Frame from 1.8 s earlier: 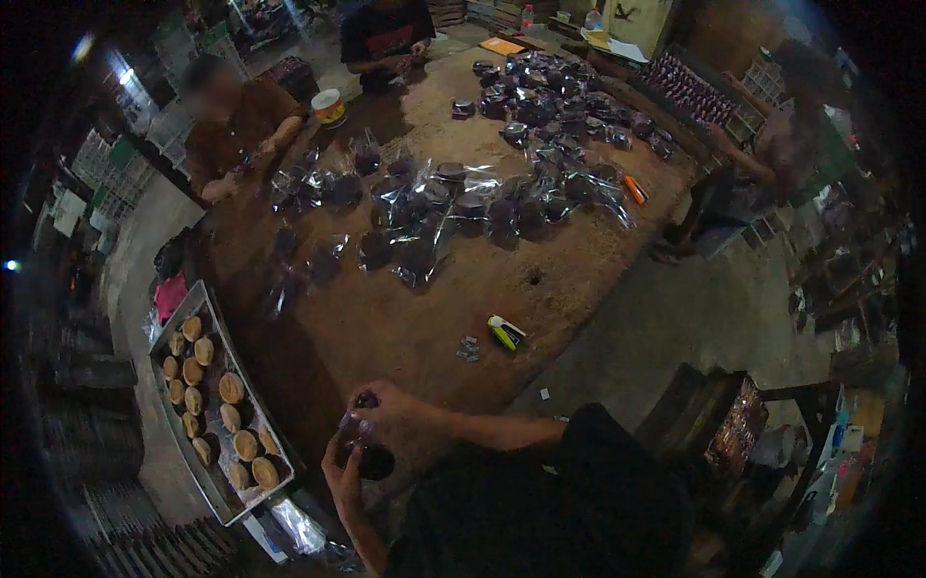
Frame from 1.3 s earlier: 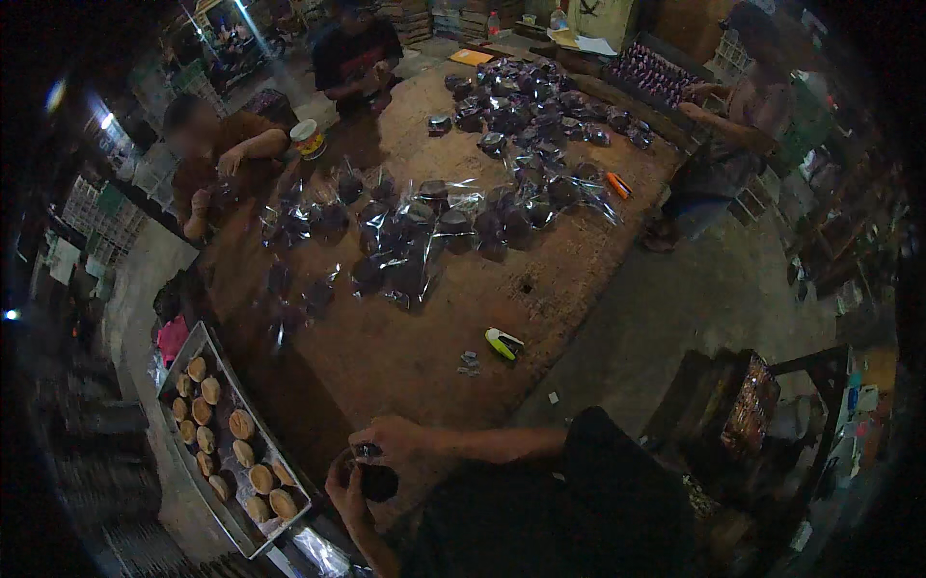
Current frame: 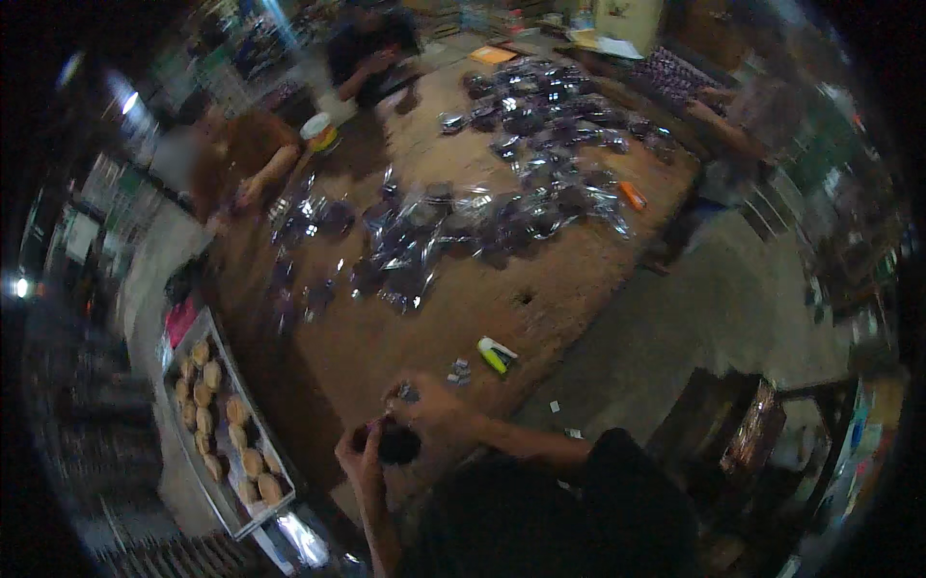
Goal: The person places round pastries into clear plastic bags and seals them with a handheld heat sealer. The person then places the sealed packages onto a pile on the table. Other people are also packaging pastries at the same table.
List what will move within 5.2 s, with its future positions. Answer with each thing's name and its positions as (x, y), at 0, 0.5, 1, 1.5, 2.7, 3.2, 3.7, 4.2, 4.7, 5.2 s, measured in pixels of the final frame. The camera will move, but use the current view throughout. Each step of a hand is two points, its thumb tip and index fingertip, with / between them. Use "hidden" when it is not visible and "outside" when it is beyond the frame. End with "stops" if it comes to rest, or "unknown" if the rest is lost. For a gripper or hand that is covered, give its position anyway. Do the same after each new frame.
dark round pastry in clear bag: (398, 444) (390, 420) (360, 448) hidden hidden hidden hidden hidden hidden hidden
dark round pastry in clear bag: (404, 285) (404, 285) (404, 285) (404, 285) (377, 459) (375, 454) (397, 454) (374, 473) (363, 457) (348, 463)
orange and metal stapler: (405, 393) (403, 367) (377, 431) (492, 257) (382, 419) (369, 422) (377, 431) (385, 440) (377, 423) (369, 408)
left hand: (378, 427)/(374, 424) (392, 422)/(382, 410) (346, 432)/(350, 423) (358, 458)/(336, 449) (341, 452)/(348, 443) (359, 426)/(377, 419) (378, 427)/(380, 428) (364, 454)/(362, 445) (359, 459)/(353, 445) (343, 456)/(342, 451)
right hand: (389, 400)/(395, 393) (377, 358)/(387, 380) (365, 442)/(365, 427) (489, 227)/(487, 236) (368, 421)/(375, 409) (362, 429)/(362, 403) (379, 418)/(377, 396) (373, 450)/(378, 440) (363, 436)/(364, 437) (357, 416)/(363, 413)

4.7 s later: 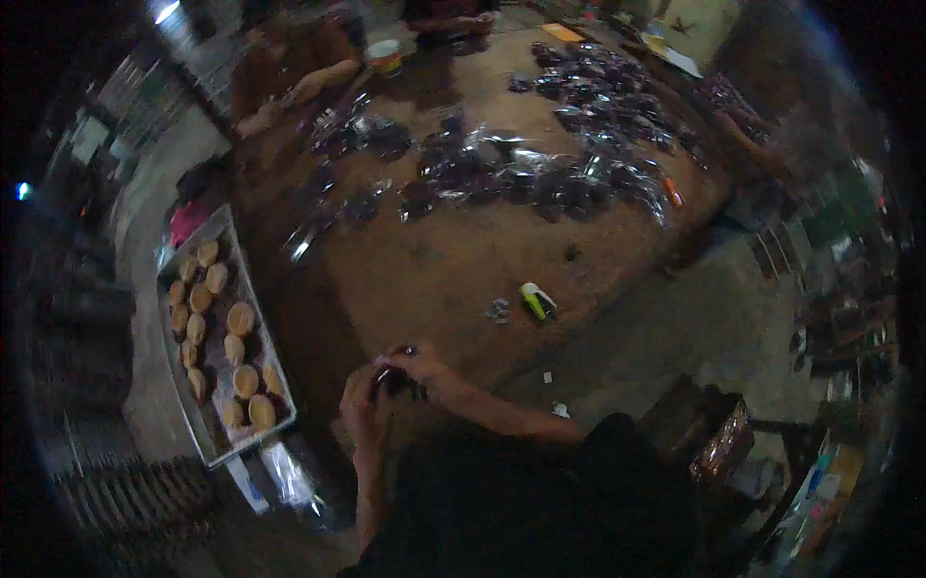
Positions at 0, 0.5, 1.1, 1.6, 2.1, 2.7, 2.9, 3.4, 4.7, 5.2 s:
dark round pastry in clear bag: (392, 383) (371, 390) (346, 403) (391, 400) (430, 389) (439, 369) (433, 370) (392, 374) hidden hidden
dark round pastry in clear bag: (417, 199) (417, 199) (417, 199) (417, 199) (417, 199) (417, 199) (417, 199) (417, 199) (401, 301) (378, 374)
orange and metal stapler: (403, 351) (396, 335) (385, 359) (403, 359) (446, 353) (460, 317) (449, 312) (414, 341) (421, 309) (433, 350)
small pink label: hidden hidden (384, 372) (376, 367) (411, 365) hidden hidden hidden hidden hidden
left hand: (383, 386)/(380, 369) (359, 382)/(358, 378) (330, 389)/(329, 386) (381, 380)/(370, 364) (414, 371)/(407, 363) (426, 360)/(420, 355) (424, 369)/(417, 359) (367, 359)/(374, 352) (346, 379)/(333, 373) (363, 366)/(362, 349)
right hand: (387, 363)/(387, 365) (381, 342)/(387, 340) (384, 358)/(380, 354) (378, 365)/(383, 365) (424, 367)/(423, 364) (442, 299)/(437, 308) (430, 296)/(430, 320) (399, 349)/(398, 340) (413, 310)/(413, 299) (405, 360)/(405, 347)

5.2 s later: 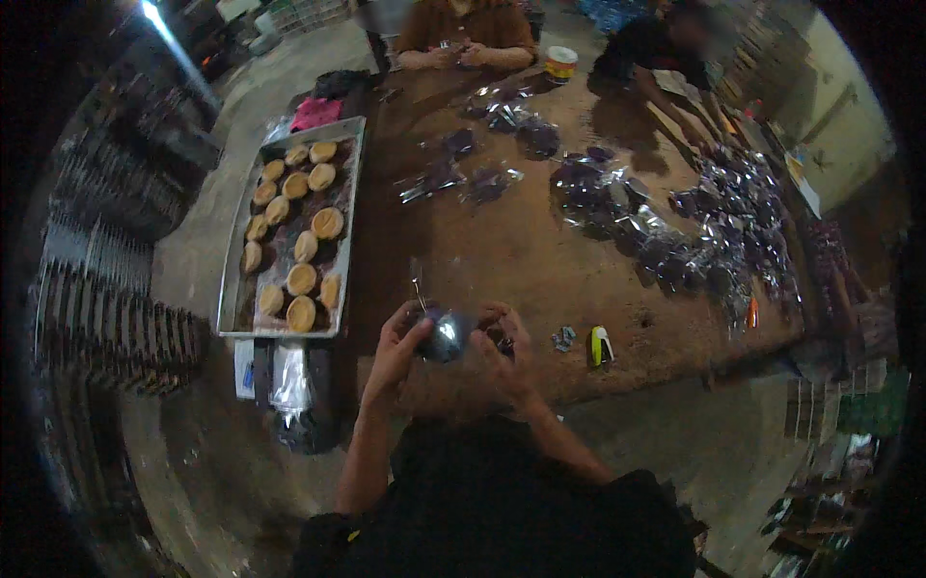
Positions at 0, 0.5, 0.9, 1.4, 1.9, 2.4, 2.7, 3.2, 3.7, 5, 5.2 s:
dark round pastry in clear bag: (443, 337) (447, 361) (449, 378) (450, 371) (444, 359) (446, 356) (445, 359) (463, 358) (453, 370) (394, 388) (394, 385)
orange and metal stapler: (502, 341) (497, 344) (484, 358) (480, 348) (469, 350) (475, 344) (470, 350) (481, 338) (479, 347) (445, 320) (448, 319)
left hand: (430, 323)/(436, 308) (436, 337)/(444, 328) (439, 341)/(443, 333) (446, 352)/(440, 340) (428, 340)/(430, 327) (443, 349)/(441, 342) (436, 349)/(438, 336) (448, 356)/(450, 339) (447, 366)/(445, 346) (391, 374)/(387, 367) (393, 371)/(392, 363)
right hand: (473, 336)/(479, 325) (468, 332)/(482, 325) (454, 362)/(453, 341) (452, 347)/(452, 327) (445, 347)/(439, 339) (455, 343)/(451, 336) (445, 348)/(442, 343) (460, 339)/(460, 335) (451, 346)/(452, 344) (436, 322)/(440, 312) (430, 325)/(429, 320)

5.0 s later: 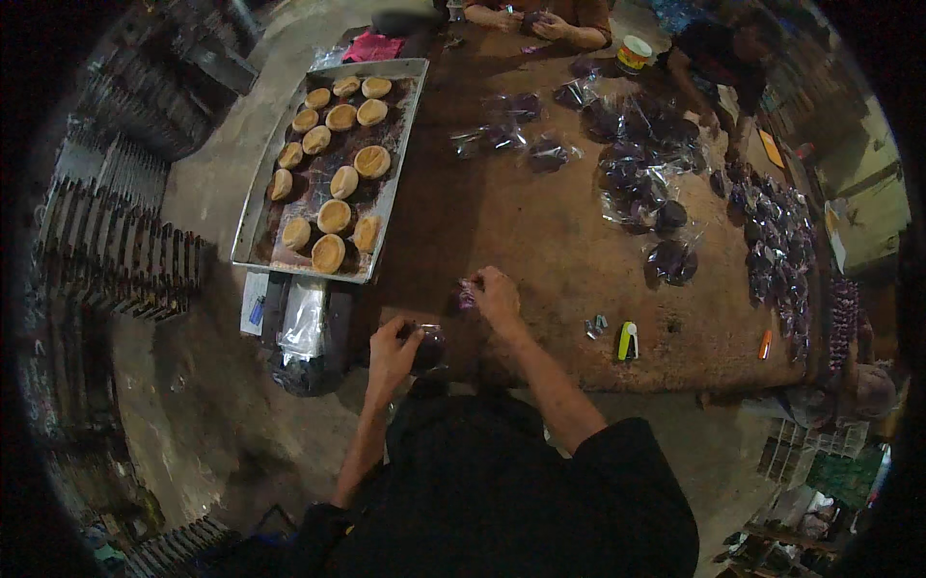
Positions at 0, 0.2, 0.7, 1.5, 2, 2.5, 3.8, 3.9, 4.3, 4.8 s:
dark round pastry in clear bag: (425, 350) (429, 347) (458, 349) (475, 331) (479, 336) (476, 325) hidden hidden hidden hidden
dark round pastry in clear bag: (547, 153) (547, 153) (547, 153) (547, 153) (547, 153) (547, 153) (547, 153) (547, 153) (547, 153) (521, 176)
orange and metal stapler: (479, 283) (487, 285) (494, 330) (531, 289) (515, 283) (528, 283) (667, 295) (631, 291) (561, 212) (528, 176)
small pink label: (467, 288) (463, 281) (453, 320) (484, 303) (484, 300) (479, 301) hidden hidden hidden hidden
left hand: (418, 332)/(415, 324) (423, 330)/(422, 321) (452, 325)/(453, 316) (479, 329)/(475, 317) (471, 324)/(469, 315) (474, 329)/(471, 316) (405, 323)/(395, 300) (401, 331)/(393, 306) (405, 337)/(398, 314) (410, 341)/(400, 314)
right hand: (470, 285)/(475, 275) (468, 287)/(467, 282) (469, 326)/(469, 316) (521, 265)/(506, 294) (529, 246)/(514, 276) (517, 251)/(508, 283) (690, 280)/(685, 277) (646, 270)/(643, 268) (553, 207)/(559, 191) (521, 173)/(525, 174)

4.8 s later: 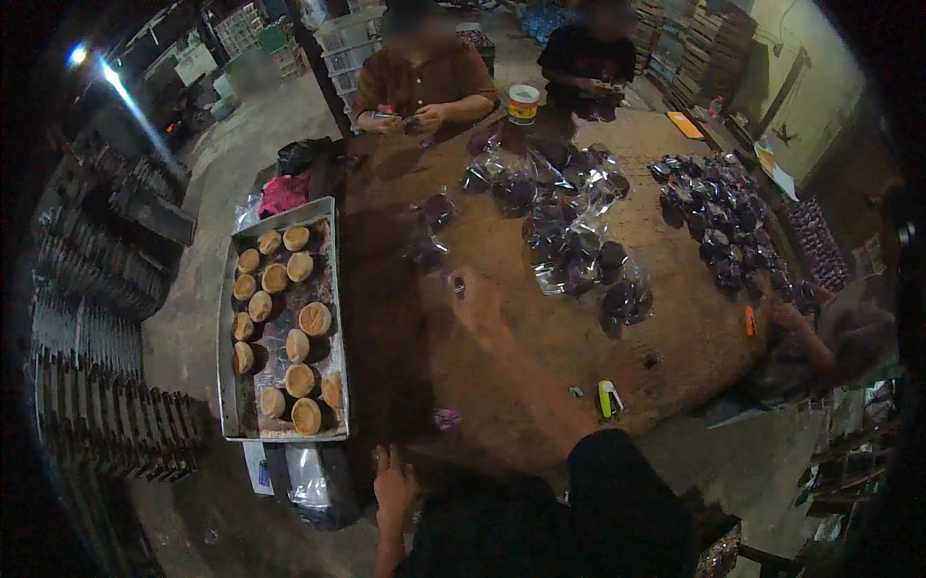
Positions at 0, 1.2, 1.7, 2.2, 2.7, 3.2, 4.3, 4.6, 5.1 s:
dark round pastry in clear bag: (451, 289) (442, 460) (431, 460) (432, 481) (443, 471) (430, 467) (380, 483) (342, 482) (362, 458)
orange and metal stapler: (459, 285) (459, 428) (458, 414) (435, 452) (451, 431) (446, 434) (502, 377) (461, 405) (463, 393)
left hand: (408, 467)/(390, 446) (386, 430)/(408, 420) (370, 436)/(389, 429) (398, 446)/(415, 445) (420, 444)/(419, 445) (412, 450)/(411, 435) (367, 465)/(369, 460) (324, 467)/(326, 463) (351, 443)/(357, 438)
right hand: (450, 286)/(455, 284) (437, 421)/(442, 413) (426, 422)/(433, 418) (420, 465)/(417, 442) (432, 438)/(425, 421) (423, 436)/(424, 431) (477, 380)/(476, 375) (450, 406)/(454, 396) (451, 390)/(458, 385)

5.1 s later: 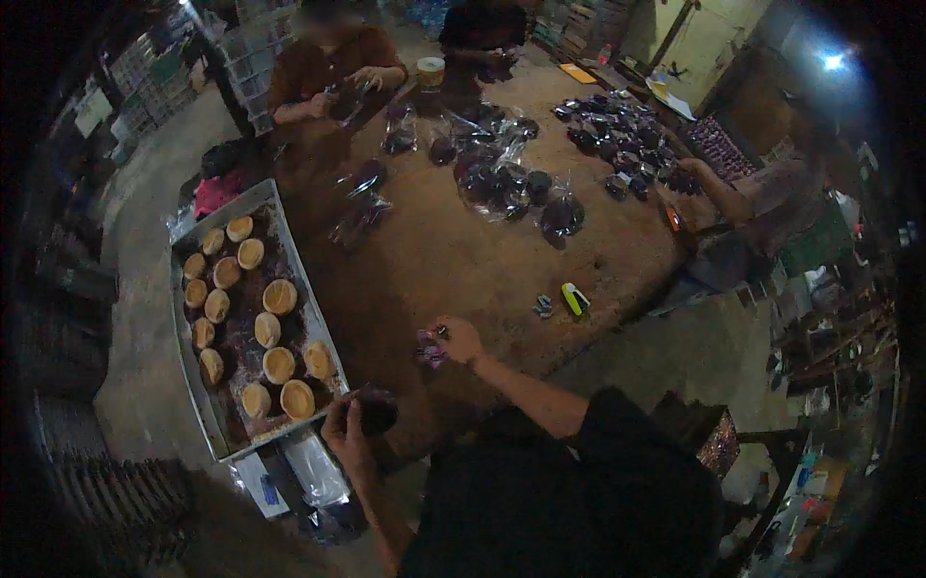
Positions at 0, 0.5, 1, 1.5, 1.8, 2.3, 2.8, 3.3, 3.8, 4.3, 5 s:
dark round pastry in clear bag: (375, 412) (418, 397) (503, 349) (524, 337) (510, 340) (530, 326) (582, 280) (585, 268) (586, 269) (596, 240) (634, 189)
orange and metal stapler: (441, 332) (452, 332) (505, 302) (547, 297) (538, 305) (555, 289) (592, 245) (592, 234) (597, 212) (590, 251) (642, 214)
small pink label: hidden (439, 346) (489, 319) (512, 316) (509, 321) (530, 296) (544, 280) (557, 266) (568, 254) (567, 245) hidden
left hand: (356, 405)/(359, 400) (400, 384)/(402, 379) (483, 338)/(478, 335) (514, 331)/(494, 310) (509, 325)/(501, 314) (526, 297)/(520, 299) (575, 272)/(571, 269) (588, 255)/(583, 250) (564, 256)/(563, 257) (555, 245)/(549, 246) (505, 276)/(481, 260)
right hand: (429, 332)/(433, 326) (438, 342)/(440, 339) (494, 310)/(490, 306) (532, 297)/(514, 291) (525, 312)/(517, 307) (538, 295)/(535, 289) (582, 236)/(575, 237) (582, 217)/(584, 231) (583, 204)/(576, 214) (587, 249)/(572, 248) (643, 195)/(636, 199)

